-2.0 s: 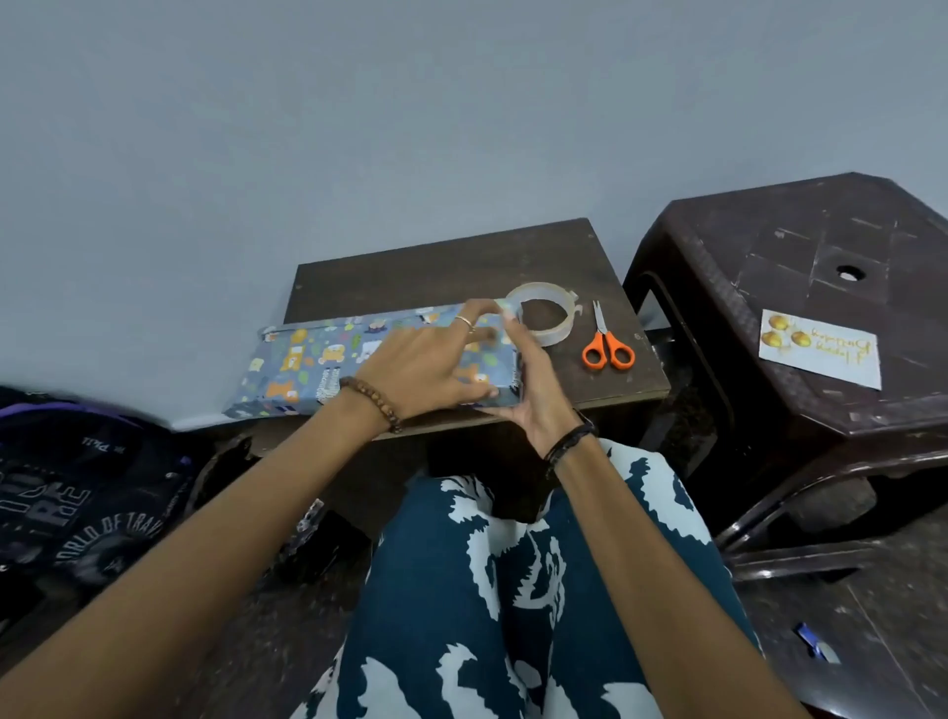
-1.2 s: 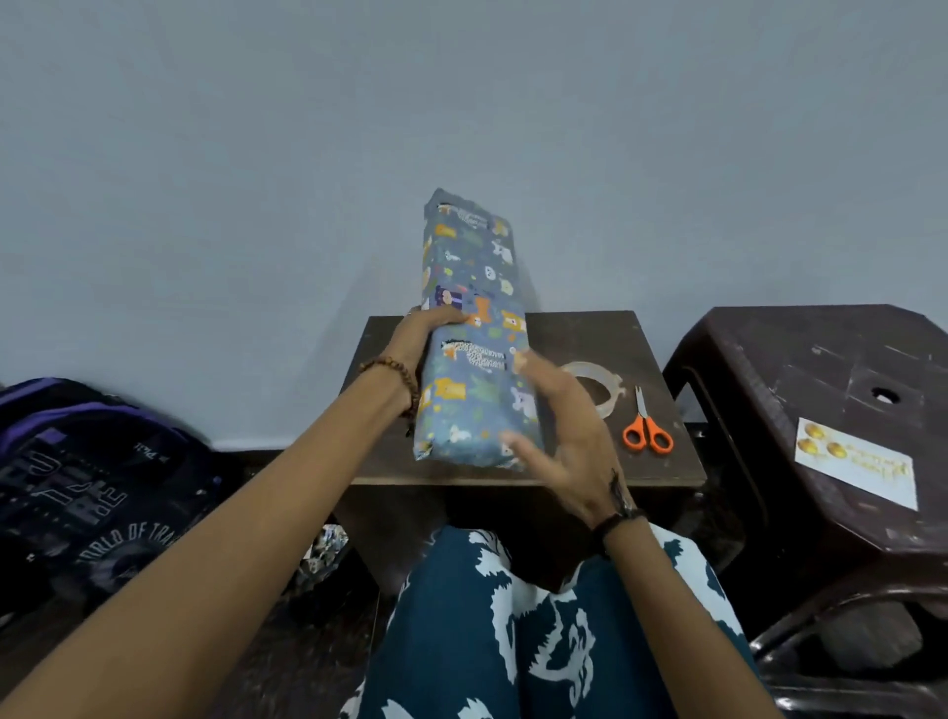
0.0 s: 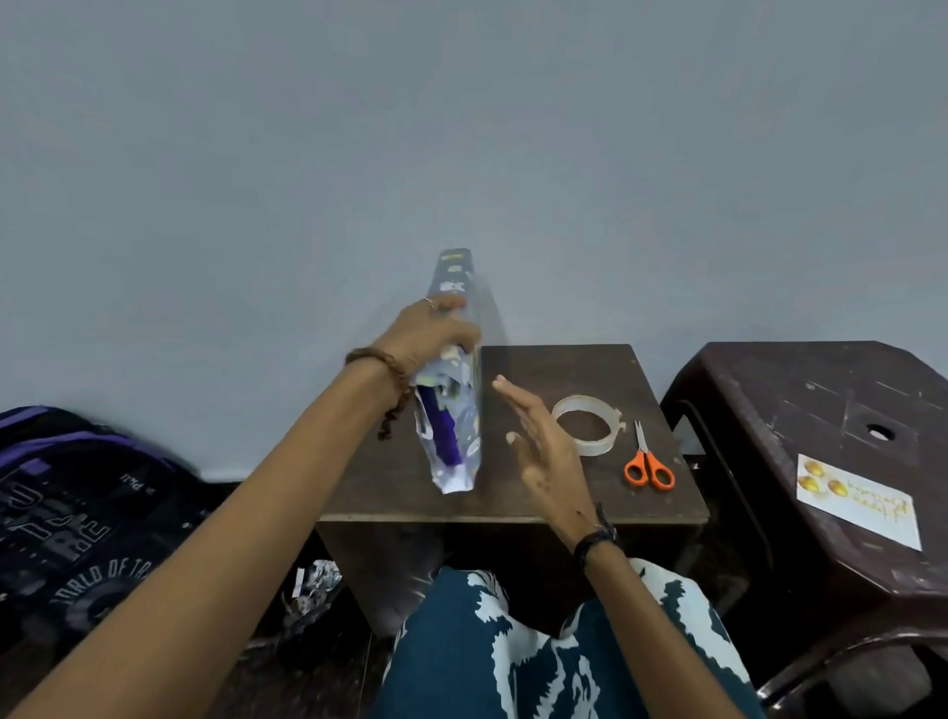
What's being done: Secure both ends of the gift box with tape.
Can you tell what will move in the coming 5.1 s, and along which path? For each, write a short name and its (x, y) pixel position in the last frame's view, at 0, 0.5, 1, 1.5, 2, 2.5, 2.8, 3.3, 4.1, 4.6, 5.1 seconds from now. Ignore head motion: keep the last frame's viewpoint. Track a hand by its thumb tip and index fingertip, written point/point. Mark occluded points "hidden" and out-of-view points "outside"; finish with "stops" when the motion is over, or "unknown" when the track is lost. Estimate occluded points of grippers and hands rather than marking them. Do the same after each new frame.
gift box in blue animal-print paper: (450, 356) (484, 392) (483, 414) (479, 423) (473, 414) (472, 404) (470, 403) stops
left hand: (468, 337)/(475, 308) (531, 422)/(505, 380) (466, 434)/(467, 414) (449, 438)/(465, 431) (429, 491)/(445, 447) (444, 483)/(453, 451) (456, 483)/(458, 465) (455, 482)/(458, 470) (452, 480)/(460, 470) stops
right hand: (520, 445)/(493, 388) (530, 444)/(516, 417) (502, 453)/(531, 410) (521, 460)/(536, 420) (552, 472)/(526, 448) (480, 484)/(468, 460) (483, 476)/(472, 466) (570, 476)/(559, 435) (535, 463)/(537, 459) (545, 468)/(540, 456) (541, 457)/(533, 456)

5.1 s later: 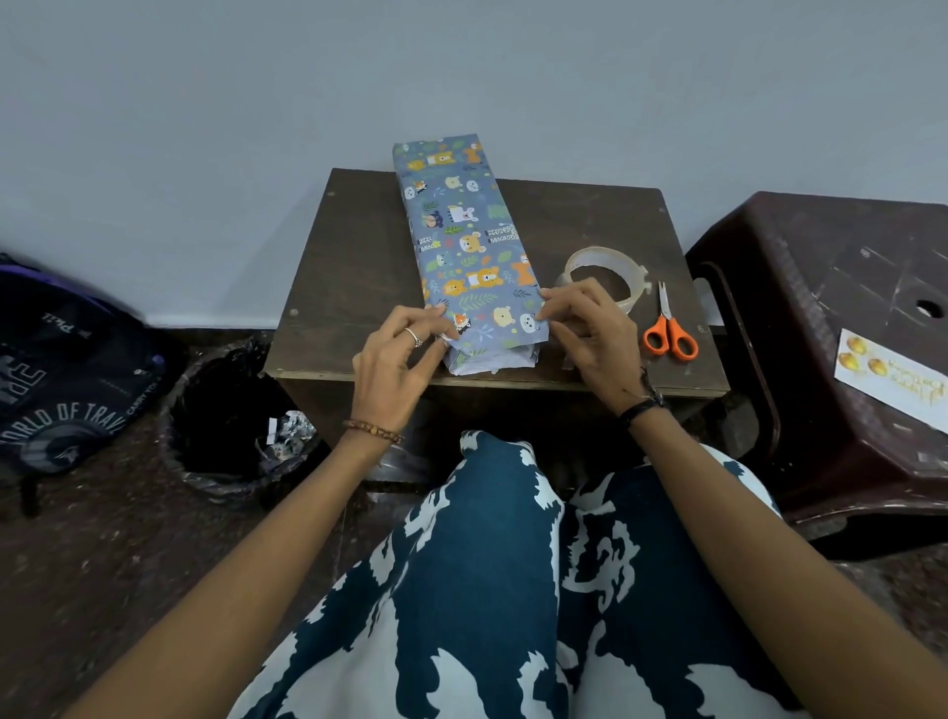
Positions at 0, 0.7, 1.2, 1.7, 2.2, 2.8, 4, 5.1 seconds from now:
left hand: (443, 336)/(456, 334) (445, 342)/(452, 342) (449, 338)/(458, 328) (462, 365)/(449, 339) (454, 348)/(443, 350) (449, 333)/(441, 329) (501, 344)/(488, 304) (495, 324)/(495, 281)
right hand: (553, 319)/(544, 317) (550, 324)/(534, 325) (537, 324)/(548, 298) (545, 318)/(531, 315) (533, 364)/(523, 323) (526, 337)/(521, 331) (519, 319)/(517, 321) (577, 289)/(566, 267)

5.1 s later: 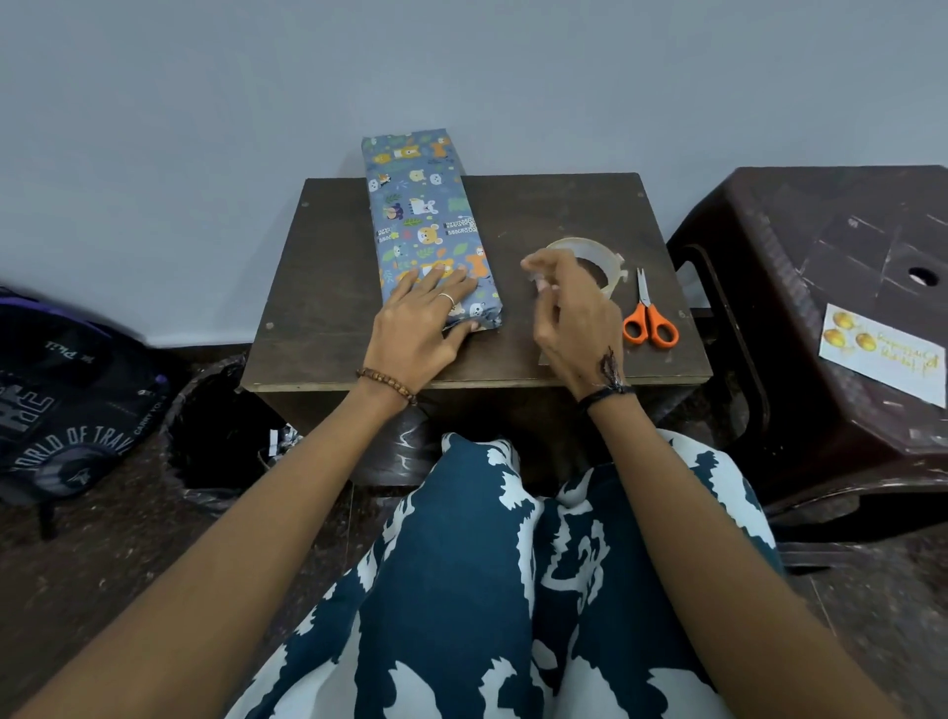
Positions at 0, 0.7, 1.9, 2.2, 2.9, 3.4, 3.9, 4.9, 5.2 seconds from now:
roll of clear tape: (581, 270) (580, 269) (586, 289) (586, 289) (586, 289) (586, 289) (586, 289) (561, 268) (563, 268)
right hand: (545, 283)/(533, 261) (545, 270)/(549, 275) (506, 317)/(508, 312) (491, 322)/(497, 317) (489, 317)/(509, 302) (491, 310)/(496, 289) (497, 301)/(496, 287) (562, 271)/(550, 248) (607, 285)/(598, 262)

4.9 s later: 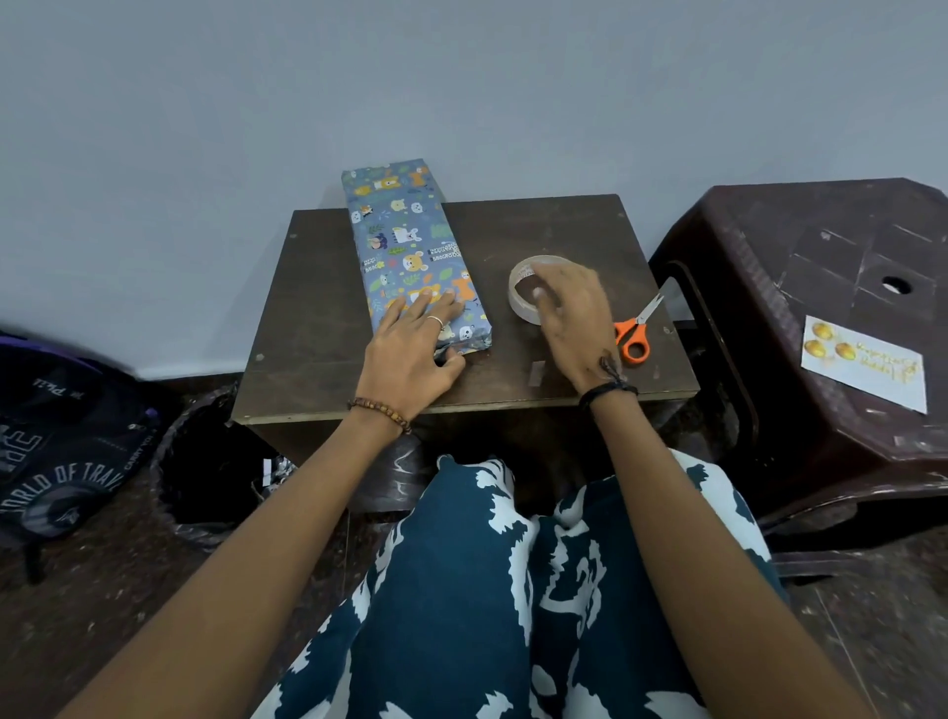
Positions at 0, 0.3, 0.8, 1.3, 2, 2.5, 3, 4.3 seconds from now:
roll of clear tape: (545, 289) (547, 289) (546, 287) (540, 288) (531, 311) (519, 311) stops
small crumpled scrap of tape: hidden hidden hidden hidden (574, 290) (572, 301) (571, 310) (605, 272)
right hand: (546, 292)/(534, 270) (591, 304)/(582, 282) (530, 316)/(525, 308) (538, 314)/(527, 315) (582, 287)/(577, 288) (582, 294)/(580, 292) (590, 300)/(588, 303) (613, 262)/(609, 276)

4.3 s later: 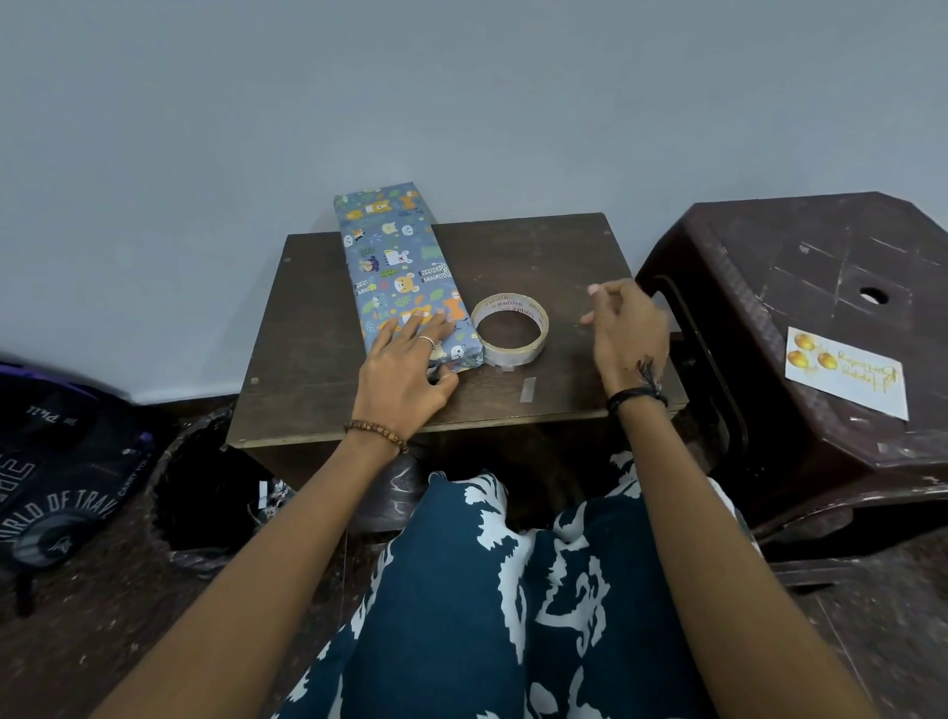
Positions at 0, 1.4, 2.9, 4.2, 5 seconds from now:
gift box in blue animal-print paper: (403, 274) (404, 273) (399, 277) (387, 275) (334, 226)
roll of clear tape: (510, 329) (512, 310) (504, 301) stops
small crumpled scrap of tape: (592, 289) hidden (586, 320) stops
small piece of clear tape: hidden hidden (484, 357) (418, 359) (313, 21)
left hand: (445, 358)/(445, 310) (446, 358)/(446, 310) (444, 373)/(447, 290) (394, 370)/(388, 369) (300, 95)/(264, 93)
right hand: (599, 280)/(597, 293) (544, 330)/(528, 274) (490, 353)/(499, 352) (427, 360)/(429, 354) (320, 10)/(316, 7)

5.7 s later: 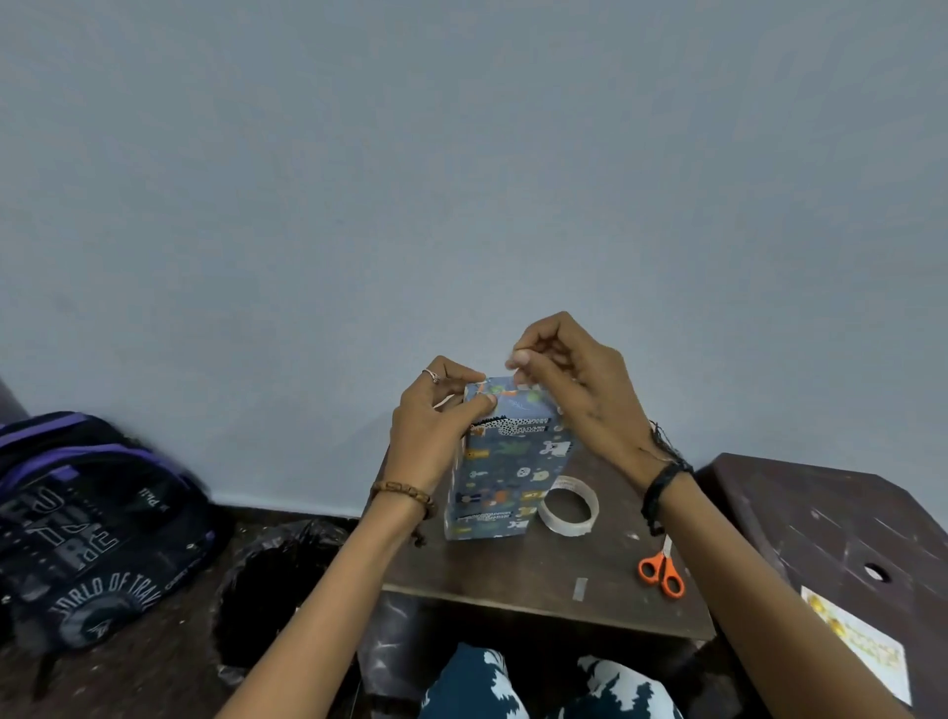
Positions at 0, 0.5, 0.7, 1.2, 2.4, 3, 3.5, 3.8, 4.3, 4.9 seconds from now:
gift box in blue animal-print paper: (505, 464) (501, 455) (501, 451) (500, 449) (505, 456) (503, 458) (520, 419) (564, 381) (508, 465) (452, 485)
small piece of clear tape: (511, 365) (485, 371) (480, 372) (470, 375) hidden hidden hidden hidden hidden hidden
left hand: (496, 393)/(481, 382) (479, 388)/(479, 368) (477, 383)/(477, 365) (478, 380)/(479, 360) (489, 392)/(466, 341) (466, 388)/(465, 332) (453, 417)/(400, 388) (519, 458)/(508, 461) (503, 478)/(499, 465) (481, 503)/(476, 508)
right hand: (517, 353)/(516, 355) (483, 364)/(483, 365) (478, 363)/(478, 366) (469, 367)/(469, 370) (460, 365)/(469, 326) (513, 396)/(501, 355) (539, 356)/(571, 279) (663, 376)/(699, 388) (590, 532)/(590, 526) (561, 528)/(564, 518)

